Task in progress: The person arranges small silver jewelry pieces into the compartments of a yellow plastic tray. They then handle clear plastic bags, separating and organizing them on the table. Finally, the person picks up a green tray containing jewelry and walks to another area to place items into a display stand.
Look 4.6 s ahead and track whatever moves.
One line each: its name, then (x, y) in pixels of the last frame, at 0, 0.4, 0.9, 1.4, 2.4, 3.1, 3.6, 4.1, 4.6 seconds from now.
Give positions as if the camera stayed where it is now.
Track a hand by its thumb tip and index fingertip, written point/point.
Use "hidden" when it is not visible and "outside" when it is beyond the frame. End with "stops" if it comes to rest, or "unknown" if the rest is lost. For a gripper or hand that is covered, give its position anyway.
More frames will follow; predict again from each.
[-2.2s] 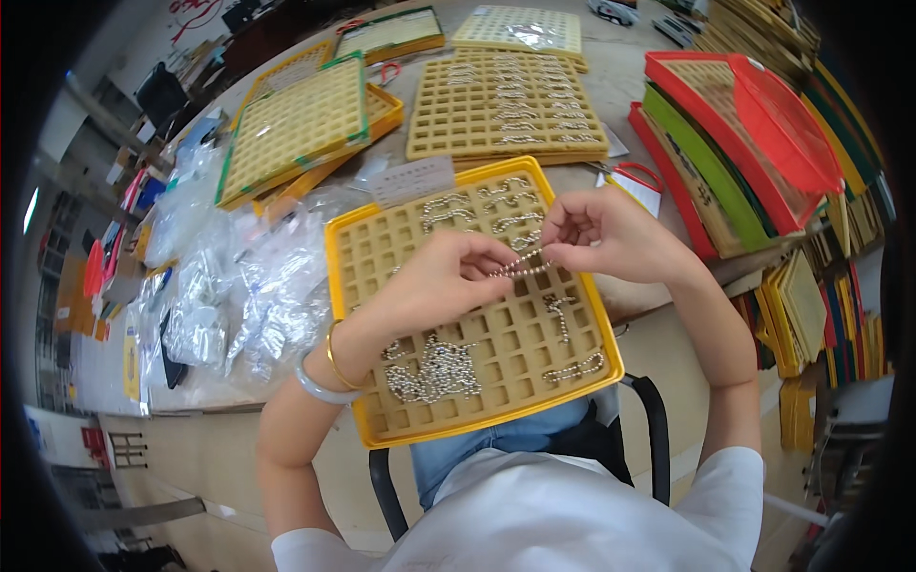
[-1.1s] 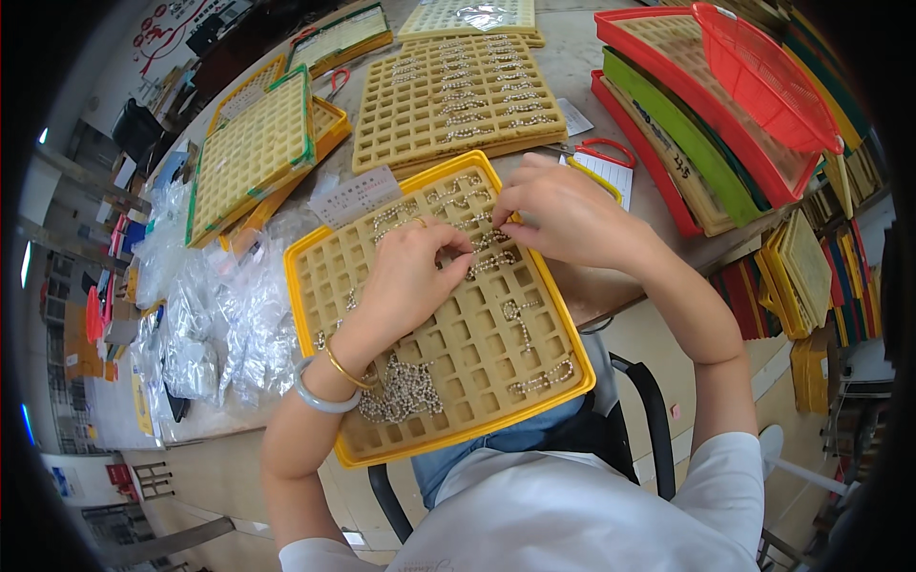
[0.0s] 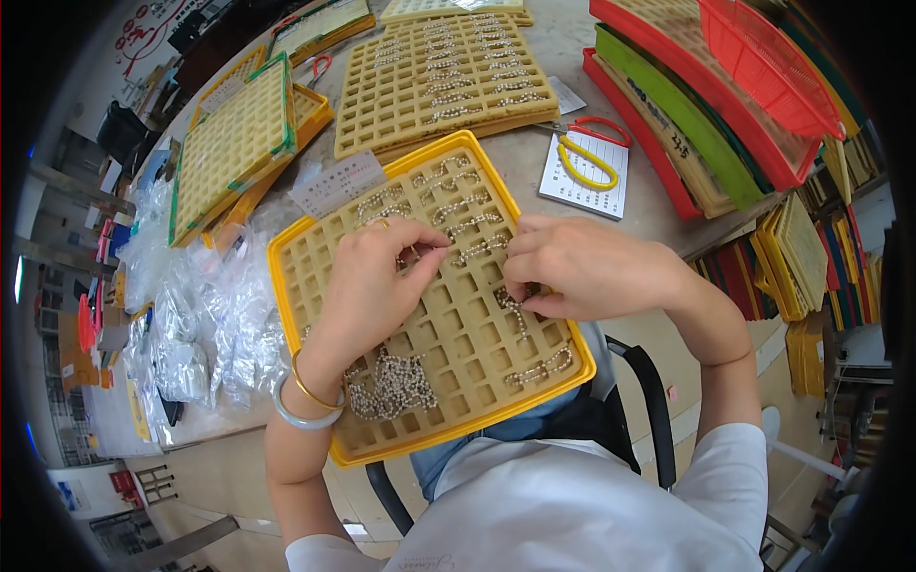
silver bead chain: (512, 306) (518, 303) (494, 286) (487, 272) (476, 289) stops
silver bead chain: hidden hidden hidden hidden (385, 359) (424, 309) (470, 302) (465, 297) (492, 301)
silver bead chain: hidden hidden hidden hidden hidden (403, 324) (447, 309) (418, 305) (401, 322)
left hand: (439, 257)/(440, 243) (450, 266)/(454, 255) (494, 309)/(500, 272) (463, 288)/(476, 267) (378, 282)/(385, 266) (394, 337)/(405, 315) (438, 315)/(444, 304) (403, 313)/(410, 296) (384, 321)/(392, 307)
right hand: (536, 303)/(531, 294) (527, 305)/(523, 295) (522, 288)/(515, 267) (531, 269)/(523, 258) (428, 362)/(422, 351) (459, 303)/(457, 292) (507, 301)/(506, 288) (477, 299)/(478, 285) (513, 302)/(498, 289)

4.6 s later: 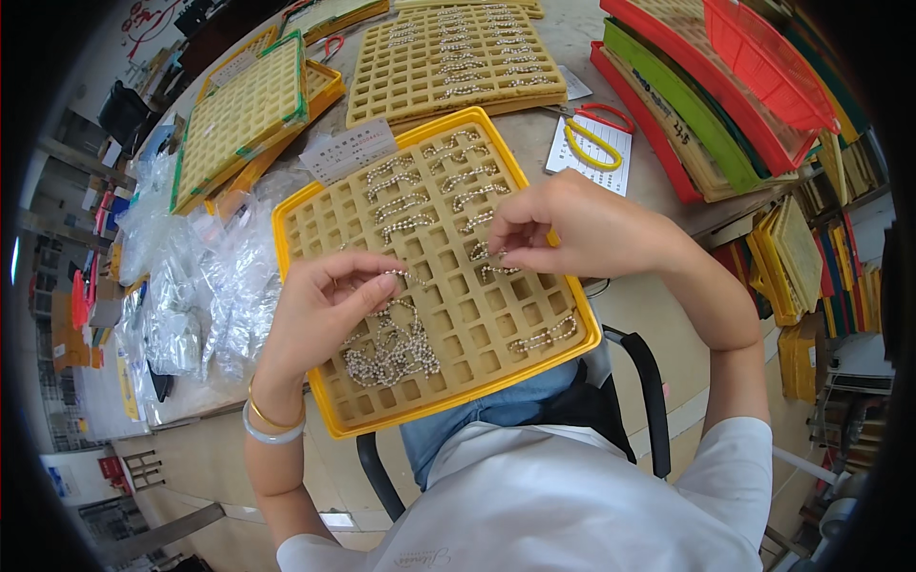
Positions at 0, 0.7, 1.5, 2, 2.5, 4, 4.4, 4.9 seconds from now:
silver bead chain: (405, 282) (410, 283) (455, 267) (475, 271) (519, 285) hidden hidden hidden
silver bead chain: hidden hidden hidden hidden hidden (422, 288) (454, 283) (528, 292)
left hand: (388, 279)/(396, 267) (397, 286)/(407, 271) (443, 269)/(443, 233) (494, 295)/(481, 269) (498, 301)/(494, 286) (404, 311)/(395, 251) (465, 297)/(461, 252) (519, 331)/(518, 288)
right hand: (518, 265)/(504, 252) (507, 258)/(499, 243) (484, 263)/(478, 237) (496, 276)/(491, 255) (567, 276)/(567, 262) (459, 291)/(455, 273) (478, 292)/(479, 276) (553, 291)/(552, 283)

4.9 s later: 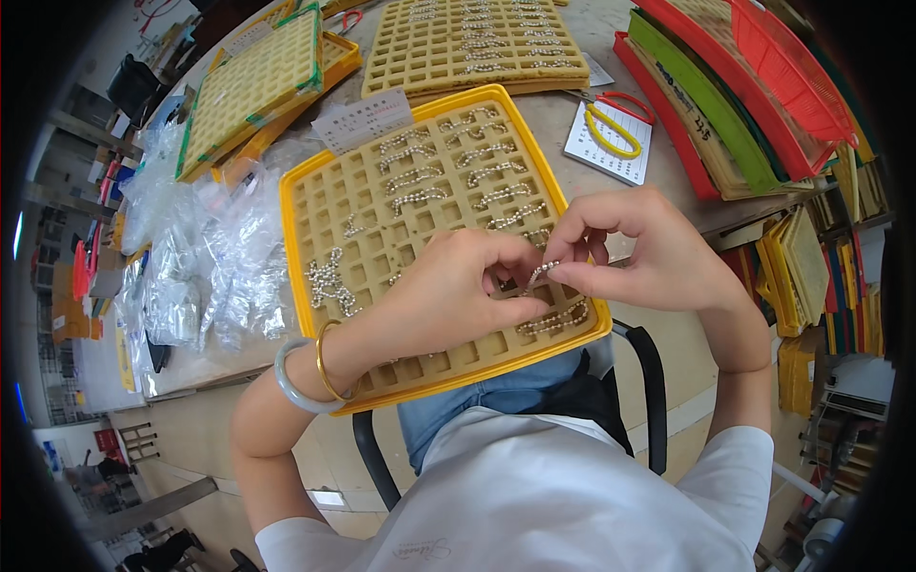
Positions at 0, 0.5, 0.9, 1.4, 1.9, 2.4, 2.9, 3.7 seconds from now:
silver bead chain: (541, 273) (551, 291) (545, 297) stops
silver bead chain: hidden hidden hidden (401, 290) (401, 242) (398, 228) (428, 223) hidden
left hand: (530, 314)/(531, 269) (520, 312)/(525, 295) (430, 265)/(436, 242) (325, 279)/(323, 266) (395, 260)/(404, 209) (392, 240)/(400, 212) (401, 236)/(403, 218) (396, 302)/(389, 294)
right hand: (569, 274)/(568, 265) (592, 281)/(592, 269) (587, 262)/(582, 244) (415, 266)/(411, 262) (402, 220)/(403, 205) (401, 217)/(403, 208) (456, 210)/(445, 194) (428, 239)/(421, 223)

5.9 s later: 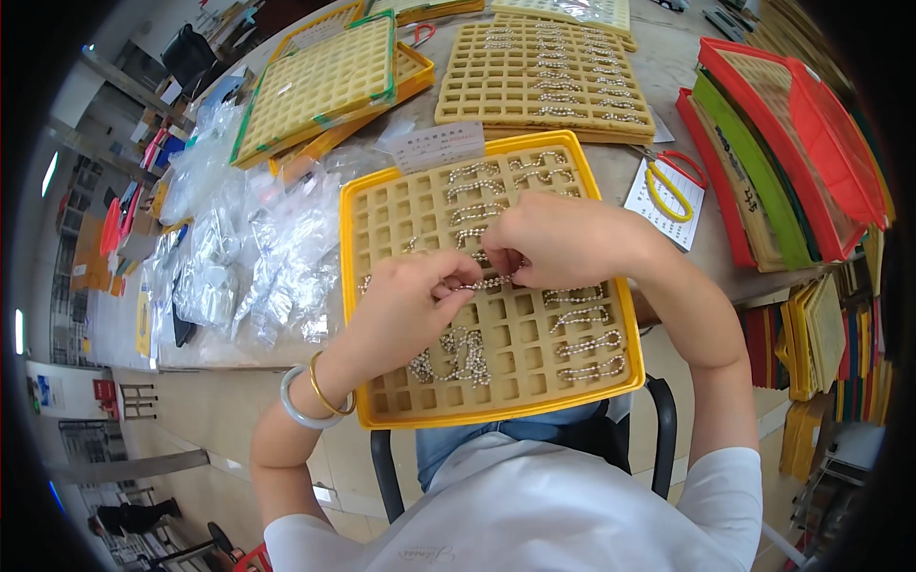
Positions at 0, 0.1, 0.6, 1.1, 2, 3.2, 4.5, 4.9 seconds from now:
silver bead chain: (484, 283) (486, 286) hidden hidden hidden hidden (465, 294) (465, 294)
silver bead chain: hidden hidden (452, 336) (463, 299) hidden hidden (471, 318) (471, 318)
silver bead chain: hidden hidden hidden hidden (463, 348) (467, 320) (508, 327) (498, 327)
left hand: (465, 298)/(471, 275) (458, 297)/(464, 275) (426, 301)/(437, 289) (453, 328)/(462, 294) (438, 338)/(452, 321) (447, 323)/(443, 270) (404, 376)/(398, 369) (426, 367)/(418, 358)
right hand: (520, 278)/(510, 265) (529, 273)/(519, 264) (481, 335)/(469, 324) (498, 290)/(498, 277) (491, 351)/(482, 347) (490, 325)/(482, 302) (547, 334)/(544, 320) (527, 329)/(523, 318)

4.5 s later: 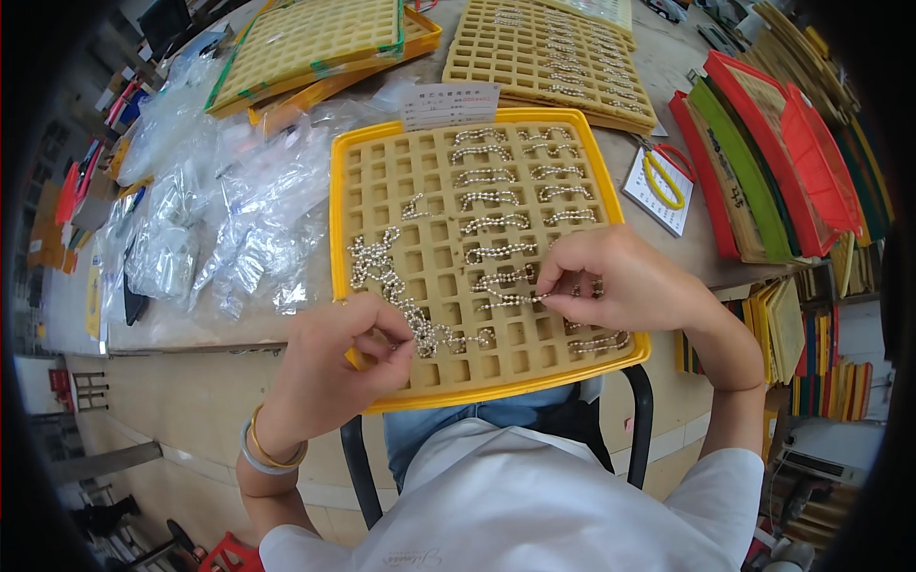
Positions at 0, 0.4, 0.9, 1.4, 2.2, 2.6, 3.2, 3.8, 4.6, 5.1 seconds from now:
silver bead chain: (511, 299) (501, 298) (487, 301) (510, 306) hidden hidden (504, 306) stops
silver bead chain: hidden hidden hidden hidden (457, 299) (490, 327) (516, 336) stops
silver bead chain: hidden hidden hidden hidden (407, 299) (375, 281) (385, 278) (472, 290) (510, 352) (518, 362)
left hand: (403, 349)/(398, 340) (429, 339)/(422, 328) (426, 340)/(423, 329) (428, 337)/(429, 325) (389, 287)/(382, 264) (342, 274)/(342, 255) (364, 281)/(355, 250) (450, 291)/(449, 253) (493, 390)/(495, 362) (488, 379)/(501, 363)
right hand: (558, 305)/(555, 291) (539, 299)/(534, 288) (512, 309)/(502, 299) (561, 300)/(556, 291) (496, 310)/(487, 299) (526, 327)/(502, 310) (564, 332)/(557, 322) (512, 330)/(509, 308) (532, 353)/(527, 337) (568, 355)/(562, 343)

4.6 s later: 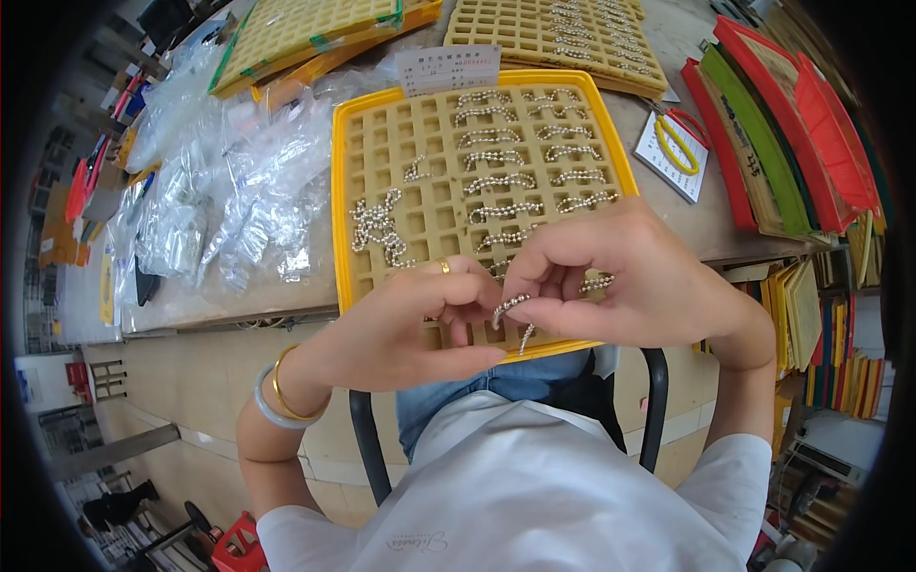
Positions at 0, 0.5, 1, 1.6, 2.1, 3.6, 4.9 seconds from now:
silver bead chain: (512, 315) (524, 326) (523, 327) (544, 269) stops
silver bead chain: (415, 170) (415, 170) (415, 170) (415, 170) (423, 177) (423, 122) (396, 115)
left hand: (494, 355)/(497, 325) (492, 345)/(505, 328) (476, 346)/(495, 327) (397, 261)/(407, 241) (365, 232)/(386, 205) (386, 138)/(389, 126) (375, 108)/(385, 93)
right hand: (533, 312)/(528, 296) (575, 319)/(569, 307) (568, 329)/(568, 315) (498, 186)/(495, 178) (441, 164)/(442, 158) (468, 110)/(461, 110) (426, 105)/(433, 104)

